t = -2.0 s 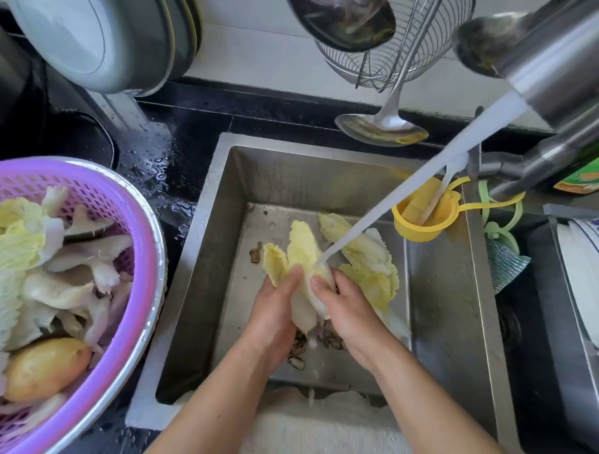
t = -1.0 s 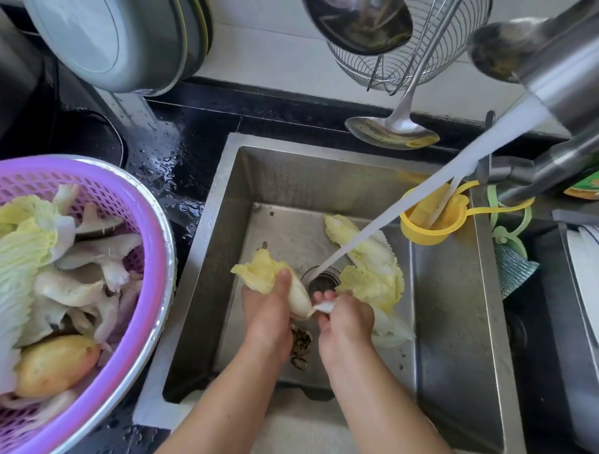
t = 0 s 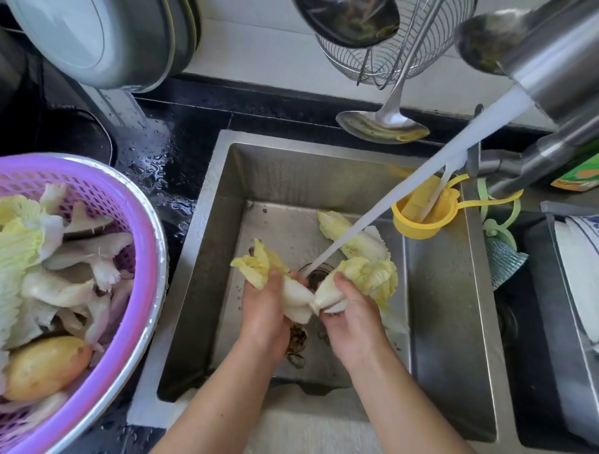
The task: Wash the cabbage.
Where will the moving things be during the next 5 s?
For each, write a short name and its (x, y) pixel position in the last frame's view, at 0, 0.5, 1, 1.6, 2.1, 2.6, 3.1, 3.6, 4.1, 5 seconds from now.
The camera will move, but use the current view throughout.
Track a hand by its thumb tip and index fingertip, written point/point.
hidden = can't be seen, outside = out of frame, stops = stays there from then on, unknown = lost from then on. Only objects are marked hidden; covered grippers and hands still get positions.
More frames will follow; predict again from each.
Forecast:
small yellow cabbage heart: (271, 279) (299, 291) (290, 289) (290, 290) (282, 280) (275, 281) (295, 279) (274, 275) (291, 282) (296, 275)
bunch of pale cabbage leaves: (342, 283) (371, 293) (367, 282) hidden hidden (326, 277) hidden hidden hidden hidden
left hand: (276, 271)/(279, 263) (306, 288)/(309, 281) (305, 293)/(301, 278) (292, 289)/(299, 280) (294, 278)/(297, 267) (295, 279)/(300, 275) (309, 271)/(316, 268) (289, 275)/(283, 263) (298, 270)/(319, 270) (309, 280)/(310, 267)
right hand: (331, 274)/(330, 271) (354, 297)/(356, 287) (363, 293)/(374, 303) (318, 284)/(315, 277) (309, 261)/(300, 266) (336, 256)/(326, 259) (314, 265)/(304, 265) (321, 271)/(311, 271) (312, 264)/(314, 264) (314, 263)/(313, 265)

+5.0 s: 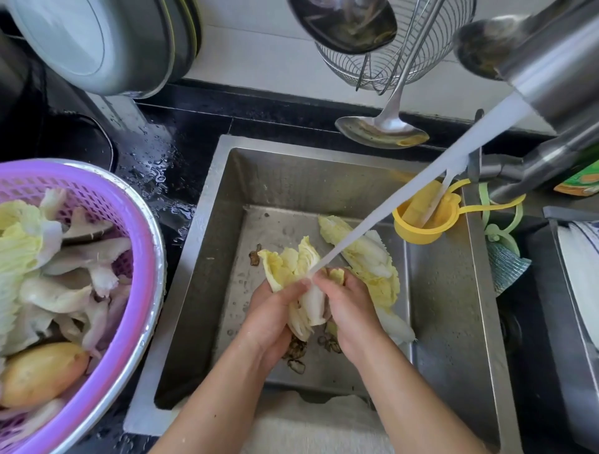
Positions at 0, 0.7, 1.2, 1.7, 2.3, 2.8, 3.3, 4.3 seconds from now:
small yellow cabbage heart: (296, 281) (281, 281) (267, 285) (292, 285) (286, 281) (261, 274) (299, 290) (293, 289)
bunch of pale cabbage leaves: hidden hidden (332, 280) (336, 278) (340, 275) (370, 288) (333, 273) hidden
left hand: (309, 285)/(310, 272) (294, 289)/(291, 277) (289, 278)/(285, 273) (295, 288)/(303, 279) (292, 285)/(285, 276) (272, 274)/(267, 261) (309, 294)/(314, 283) (309, 287)/(308, 278)
right hand: (314, 269)/(313, 271) (297, 275)/(292, 274) (337, 267)/(323, 270) (320, 273)/(301, 279) (316, 288)/(307, 288) (346, 300)/(343, 288) (307, 279)/(305, 277) (305, 278)/(301, 275)

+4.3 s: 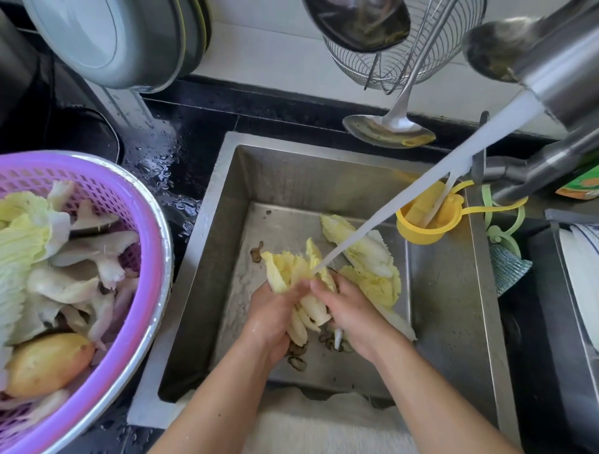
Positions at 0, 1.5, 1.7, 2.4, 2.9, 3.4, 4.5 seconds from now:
small yellow cabbage heart: (296, 286) (293, 291) (294, 288) (286, 279) (279, 310) (272, 285) (304, 295)
bunch of small yellow cabbage leaves: hidden hidden hidden hidden hidden (267, 287) (249, 295)
bunch of pale cabbage leaves: hidden (335, 267) (337, 265) (373, 278) (372, 292) (350, 304) (399, 296)
left hand: (313, 284)/(311, 275) (301, 280)/(309, 277) (304, 288)/(309, 279) (302, 271)/(304, 270) (285, 297)/(288, 294) (258, 298)/(252, 262) (301, 301)/(307, 281)
right hand: (308, 276)/(304, 273) (315, 272)/(307, 270) (318, 273)/(311, 271) (352, 272)/(350, 272) (358, 286)/(356, 285) (336, 292)/(334, 288) (348, 296)/(366, 277)

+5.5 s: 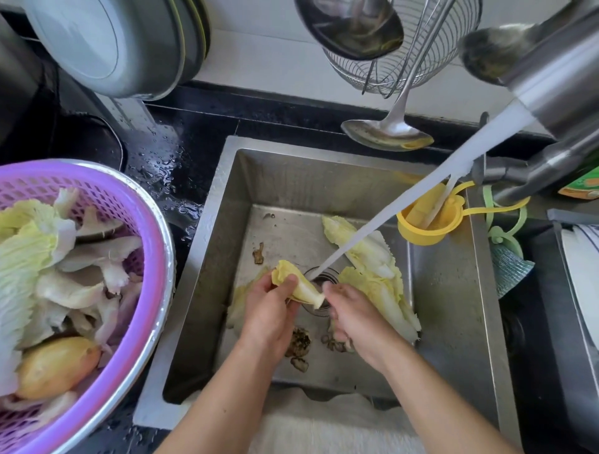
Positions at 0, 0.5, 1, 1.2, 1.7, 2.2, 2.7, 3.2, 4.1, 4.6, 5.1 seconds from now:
small yellow cabbage heart: (298, 284) (304, 282) (311, 280) (311, 277) (311, 271) (311, 266) (302, 296) (280, 307) (294, 289) (269, 278) (297, 293)
left hand: (295, 281)/(296, 272) (318, 298)/(326, 275) (320, 279)/(315, 293) (318, 281)/(314, 299) (300, 289)/(312, 277) (310, 268)/(309, 288) (313, 302)/(305, 316) (295, 278)/(300, 290) (310, 285)/(304, 297) (289, 276)/(293, 283) (293, 258)/(316, 273)
right hand: (323, 285)/(318, 293) (330, 276)/(320, 298) (314, 261)/(316, 282) (321, 273)/(319, 288) (316, 265)/(309, 291) (312, 266)/(299, 273) (305, 263)/(319, 297) (335, 273)/(335, 306) (314, 268)/(315, 298) (342, 239)/(333, 260) (335, 317)/(342, 338)

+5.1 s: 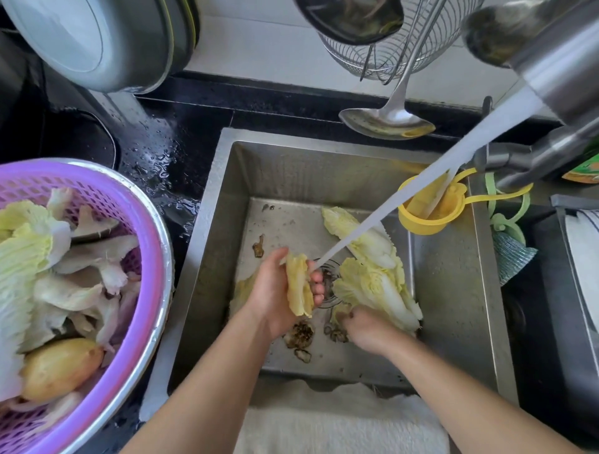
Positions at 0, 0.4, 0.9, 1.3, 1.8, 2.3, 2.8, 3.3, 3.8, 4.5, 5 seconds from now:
small yellow cabbage heart: (299, 286) (300, 287) (269, 285) (327, 274) (296, 266) (286, 301) (95, 295) (37, 312) stops
bunch of small yellow cabbage leaves: (242, 295) (242, 295) (242, 295) (242, 295) (242, 295) (242, 295) (242, 295) (269, 280) (302, 289) (304, 260) (308, 257)
left hand: (294, 252)/(317, 266) (297, 255)/(309, 270) (261, 259)/(276, 256) (317, 251)/(334, 253) (282, 257)/(289, 252) (274, 270)/(281, 276) outside/(2, 196) (272, 295)/(245, 269) (310, 263)/(318, 270) (304, 254)/(329, 259) (304, 263)/(315, 258)
right hand: (337, 309)/(344, 329) (352, 268)/(344, 282) (298, 244)/(290, 239) (360, 253)/(349, 247) (321, 264)/(315, 265) (323, 287)/(308, 278) (182, 276)/(152, 264) (339, 307)/(329, 309) (304, 277)/(302, 266) (310, 275)/(307, 261) (310, 256)/(308, 261)

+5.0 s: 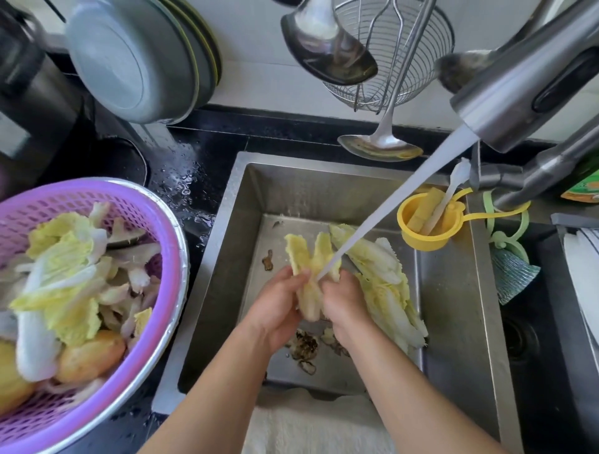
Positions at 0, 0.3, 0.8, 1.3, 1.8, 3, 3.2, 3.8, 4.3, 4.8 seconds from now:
bunch of small yellow cabbage leaves: (312, 270) (305, 269) (303, 276) (308, 268) (264, 270) (140, 279) stops
bunch of pale cabbage leaves: (391, 311) (391, 311) (391, 311) (391, 311) (391, 311) (363, 312) (361, 310) (331, 276) (293, 267) (289, 266)
left hand: (307, 273)/(318, 270) (311, 281)/(313, 278) (285, 278)/(297, 277) (307, 300)/(314, 280) (237, 291)/(247, 281) (322, 338)/(321, 343) (315, 336)/(320, 343) (349, 279)/(354, 283) (302, 274)/(313, 270) (291, 270)/(305, 266)
right hand: (313, 268)/(311, 272) (314, 279)/(308, 279) (321, 293)/(316, 279) (319, 275)/(318, 257) (291, 297)/(289, 277) (369, 357)/(370, 292) (387, 332)/(370, 288) (327, 321)/(332, 286) (294, 308)/(299, 279) (304, 270)/(295, 262)

